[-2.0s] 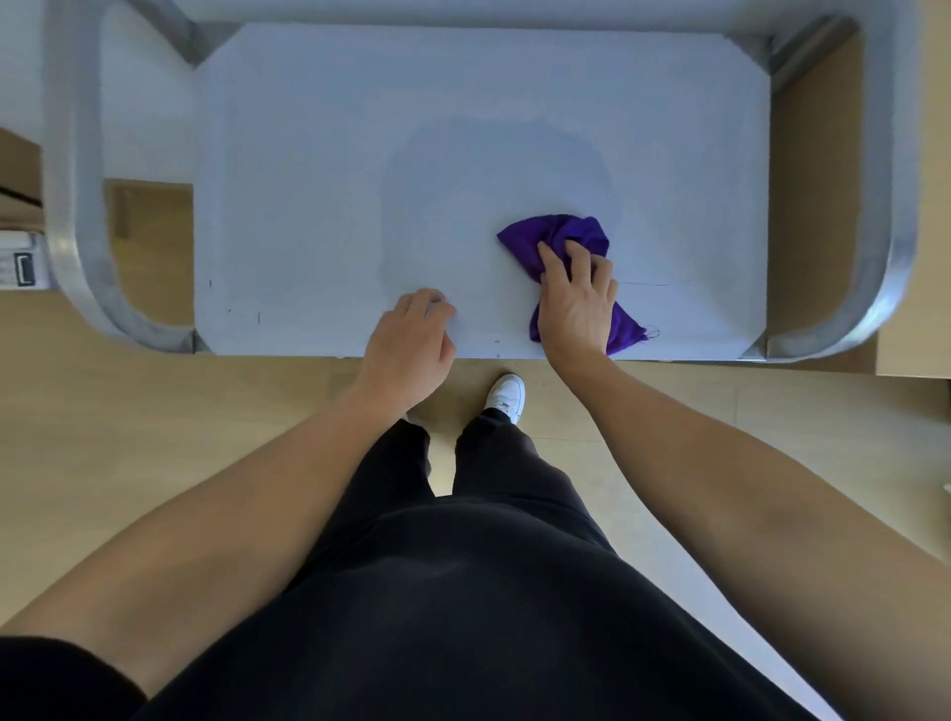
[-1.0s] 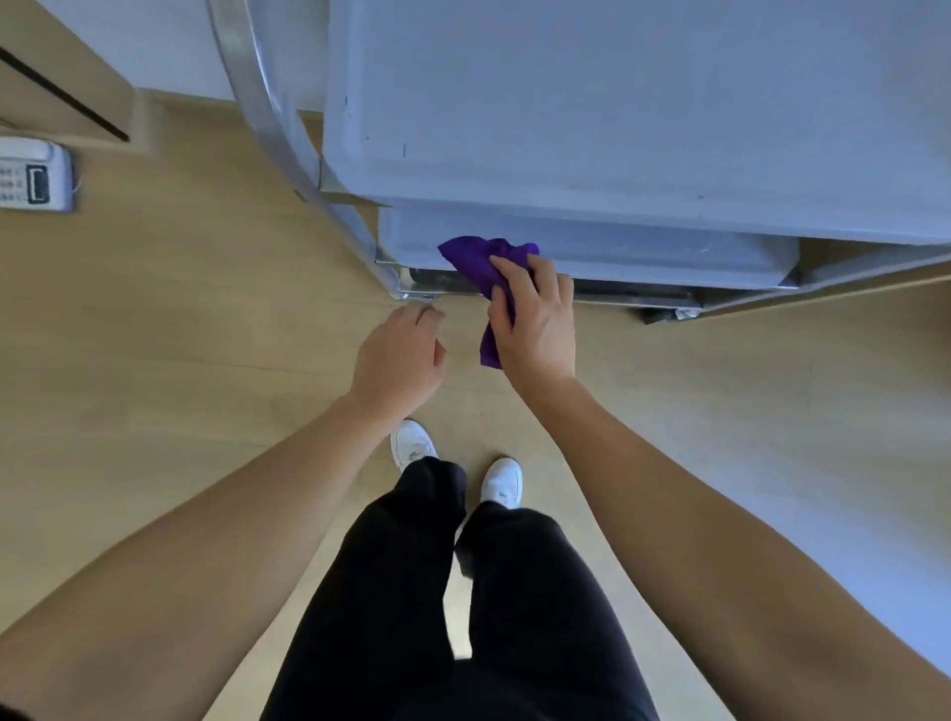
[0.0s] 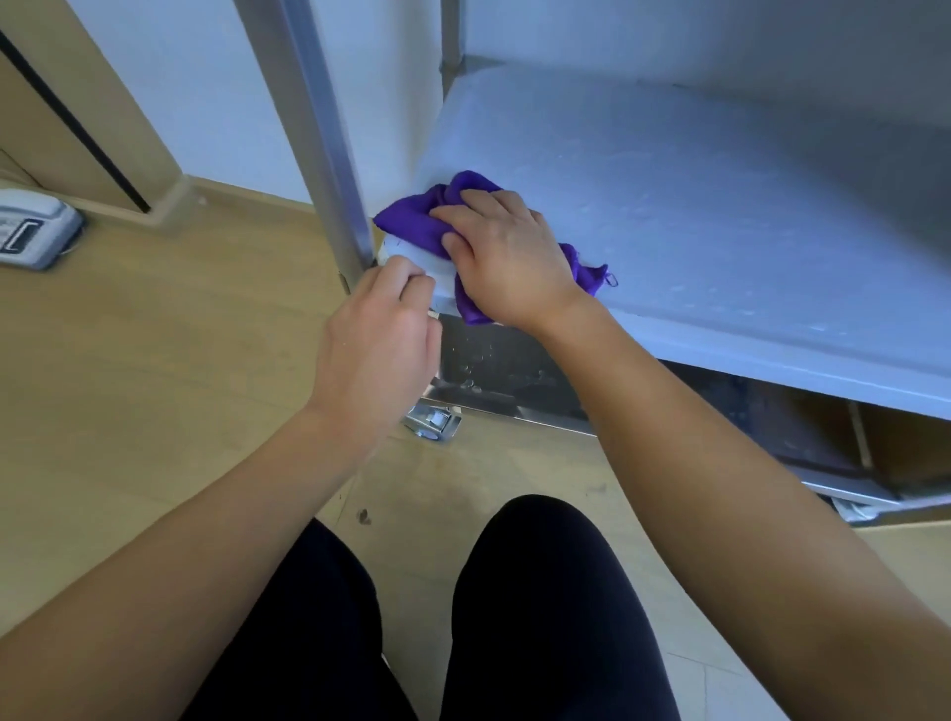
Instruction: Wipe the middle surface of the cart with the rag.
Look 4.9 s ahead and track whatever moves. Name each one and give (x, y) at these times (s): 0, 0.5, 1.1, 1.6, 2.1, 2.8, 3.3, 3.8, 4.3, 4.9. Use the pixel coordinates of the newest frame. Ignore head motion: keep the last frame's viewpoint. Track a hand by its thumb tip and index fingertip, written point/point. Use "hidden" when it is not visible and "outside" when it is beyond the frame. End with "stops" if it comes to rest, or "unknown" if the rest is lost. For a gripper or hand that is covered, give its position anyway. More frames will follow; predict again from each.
purple rag: (468, 238) (467, 236) (481, 207) (503, 235) (487, 187) (643, 212) (520, 194) (521, 191) (498, 190) (508, 229)
left hand: (410, 312)/(418, 303) (406, 325)/(425, 288) (429, 314)/(430, 268) (439, 304)/(432, 267) (465, 271)/(452, 247) (487, 251)/(457, 227) (490, 247)/(471, 236) (480, 271)/(490, 240) (479, 272)/(481, 242) (484, 280)/(480, 239)
right hand: (452, 230)/(441, 211) (462, 237)/(438, 218) (481, 196)/(459, 176) (499, 241)/(470, 224) (482, 175)/(458, 157) (637, 203)/(617, 176) (510, 186)/(492, 162) (513, 189)/(498, 166) (486, 186)/(473, 164) (491, 216)/(467, 200)

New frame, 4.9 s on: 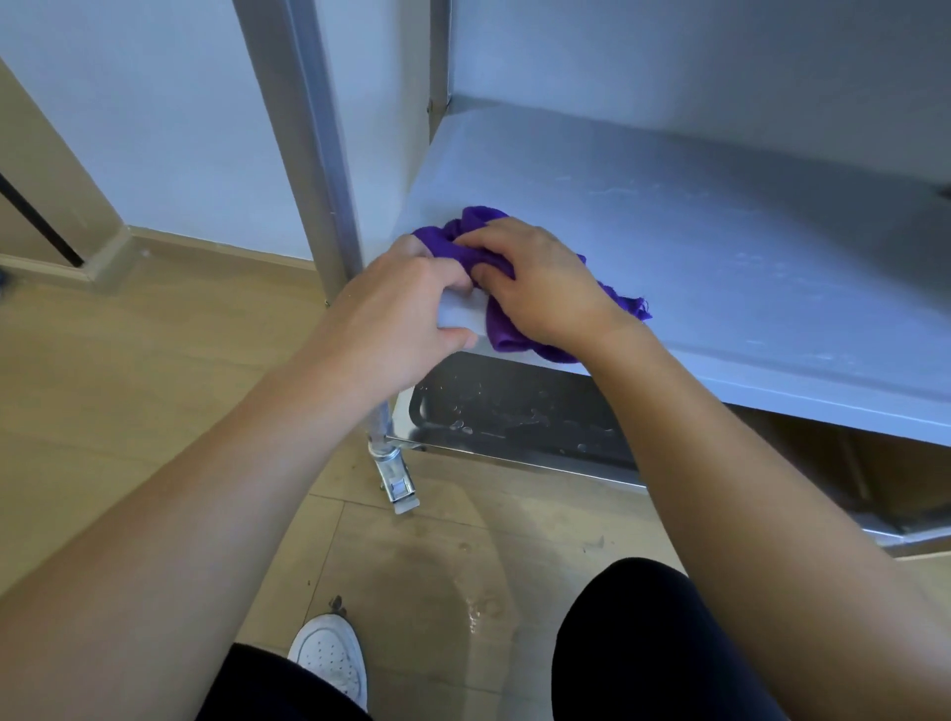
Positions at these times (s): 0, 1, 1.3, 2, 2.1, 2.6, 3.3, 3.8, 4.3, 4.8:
purple rag: (498, 275) (506, 137) (505, 140) (549, 245) (560, 245) (691, 272) (657, 236) (698, 223) (712, 203) (556, 165)
left hand: (478, 332)/(471, 287) (494, 248)/(490, 237) (491, 246)/(489, 242) (505, 248)/(488, 242) (530, 254)/(512, 247) (606, 274)/(597, 266) (590, 267)/(598, 258) (557, 257)/(565, 254) (565, 257)/(577, 248) (562, 262)/(569, 260)
right hand: (480, 262)/(452, 245) (500, 126)/(485, 115) (499, 132)/(483, 124) (535, 236)/(518, 212) (552, 234)/(533, 213) (695, 267)/(677, 241) (651, 223)/(638, 197) (683, 215)/(674, 187) (708, 190)/(696, 172) (546, 152)/(532, 131)

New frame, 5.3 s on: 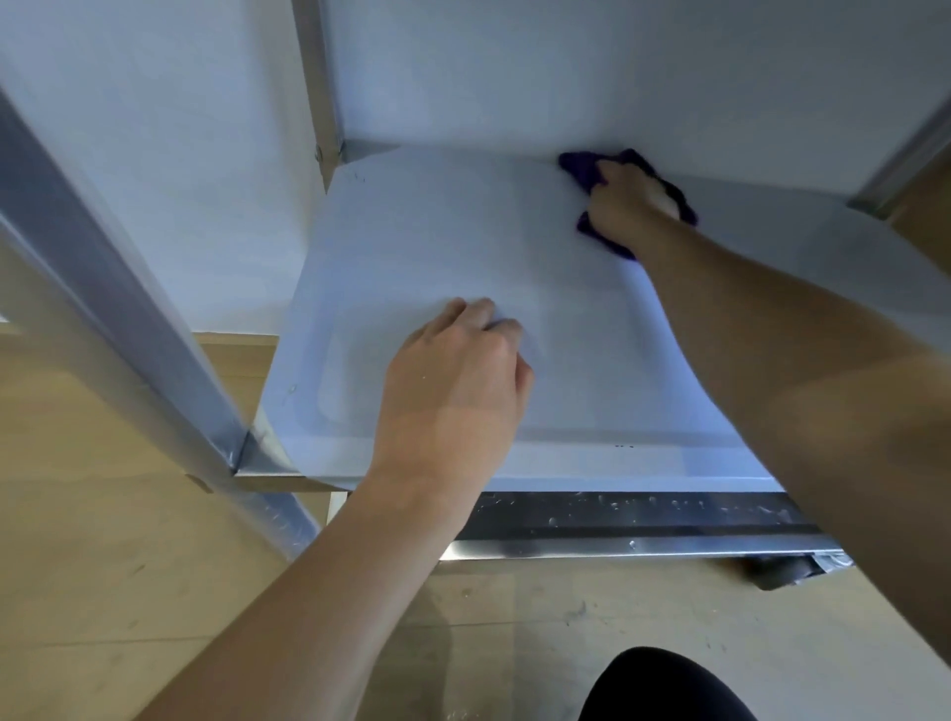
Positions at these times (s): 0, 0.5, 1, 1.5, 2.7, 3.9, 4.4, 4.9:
purple rag: (617, 196) (531, 202) (545, 261) (599, 319) (790, 353) outside (950, 365) (876, 377)
left hand: (498, 361)/(505, 355) (497, 347)/(508, 342) (499, 334)/(503, 321) (505, 334)/(503, 320) (788, 414)/(762, 404) (814, 416)/(796, 401) (816, 414)/(793, 396) (822, 419)/(797, 404)
right hand: (579, 217)/(591, 168) (526, 195)/(496, 178) (527, 258)/(509, 226) (591, 306)/(563, 270) (793, 345)/(760, 311) outside/(936, 318) outside/(933, 314) (853, 361)/(840, 322)

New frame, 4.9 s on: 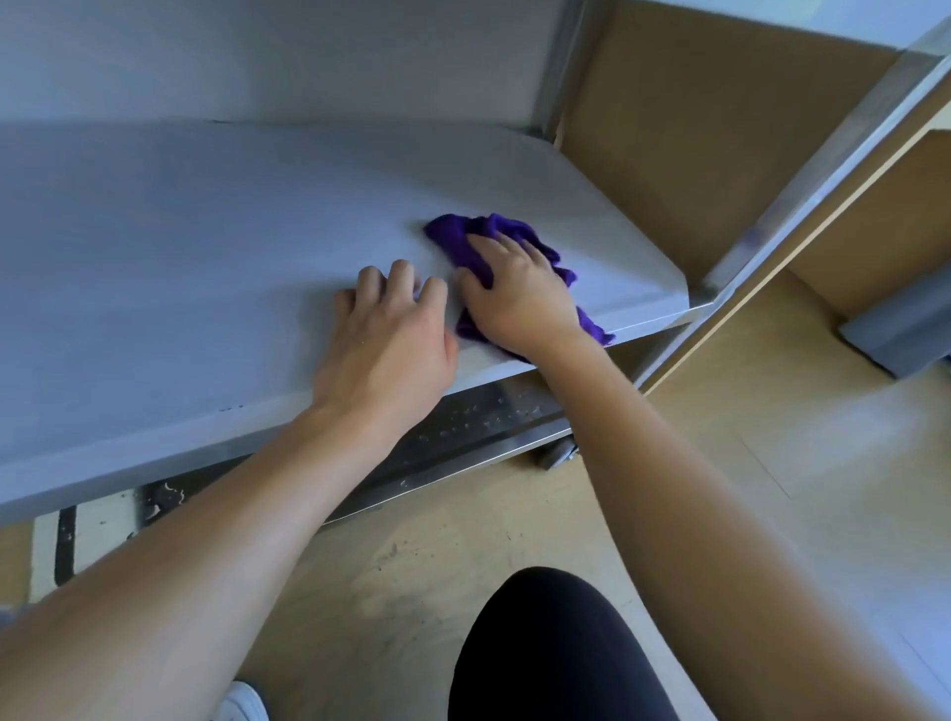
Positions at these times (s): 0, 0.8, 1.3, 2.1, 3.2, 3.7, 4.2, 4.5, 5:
purple rag: (498, 275) (362, 243) (555, 230) (479, 199) (511, 176) (525, 163) (408, 143) (347, 185) (547, 182)
left hand: (428, 320)/(419, 313) (351, 320)/(338, 309) (381, 298)/(371, 285) (388, 302)/(378, 288) (380, 303)/(372, 296) (381, 305)/(374, 303) (381, 306)/(374, 305) (384, 302)/(376, 293) (383, 297)/(375, 286)
right hand: (468, 265)/(468, 234) (342, 237)/(323, 205) (551, 216)/(548, 198) (477, 181)/(463, 162) (503, 177)/(499, 151) (518, 152)/(505, 135) (401, 141)/(386, 116) (335, 181)/(311, 156) (541, 172)/(530, 157)

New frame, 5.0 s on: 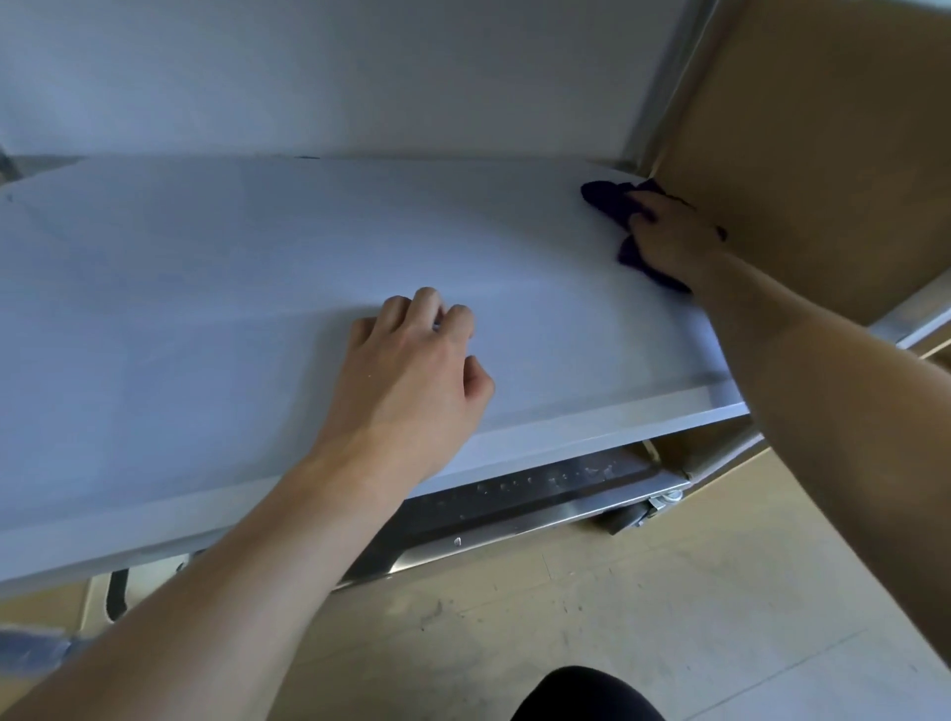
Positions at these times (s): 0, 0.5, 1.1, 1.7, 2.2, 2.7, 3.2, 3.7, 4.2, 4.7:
purple rag: (642, 223) (526, 276) (721, 308) (526, 342) (452, 321) (444, 226) (322, 188) (242, 260) (345, 345) (389, 356)
left hand: (464, 354)/(455, 339) (469, 355)/(457, 335) (470, 352)/(461, 330) (431, 339)/(416, 339) (234, 349)/(249, 330) (228, 349)/(251, 331) (243, 344)/(257, 323) (221, 350)/(247, 324) (242, 342)/(249, 341) (345, 310)/(356, 248)
right hand: (637, 213)/(623, 196) (509, 270)/(494, 236) (707, 297)/(693, 263) (500, 333)/(492, 288) (419, 329)/(413, 278) (418, 230)/(418, 198) (306, 189)/(286, 158) (241, 264)/(205, 242) (324, 324)/(300, 285) (363, 311)/(398, 311)

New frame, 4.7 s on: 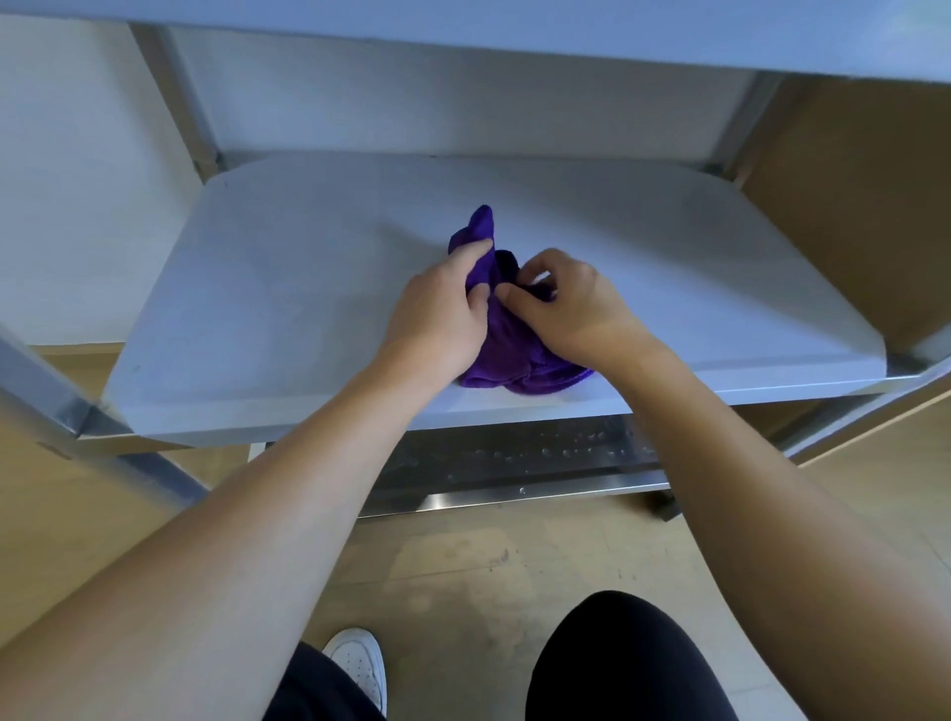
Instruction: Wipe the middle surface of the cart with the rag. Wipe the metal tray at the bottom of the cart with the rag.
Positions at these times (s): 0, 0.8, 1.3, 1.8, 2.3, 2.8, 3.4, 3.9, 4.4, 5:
purple rag: (508, 320) (484, 285) (484, 312) (472, 267) (399, 397) (333, 518) (327, 494) (324, 436) stops
left hand: (481, 281)/(490, 234) (426, 223)/(417, 218) (447, 293)/(436, 267) (436, 224)/(418, 203) (298, 342)/(301, 348) (272, 527)/(275, 522) (276, 528)/(279, 516) (251, 545)/(283, 518) (251, 553)/(283, 514) (253, 557)/(282, 513)
right hand: (496, 282)/(516, 285) (522, 223)/(527, 215) (479, 334)/(496, 275) (459, 287)/(484, 246) (411, 430)/(408, 387) (345, 534)/(330, 500) (317, 542)/(331, 503) (318, 434)/(307, 409) (312, 446)/(303, 417) (319, 439)/(309, 415)

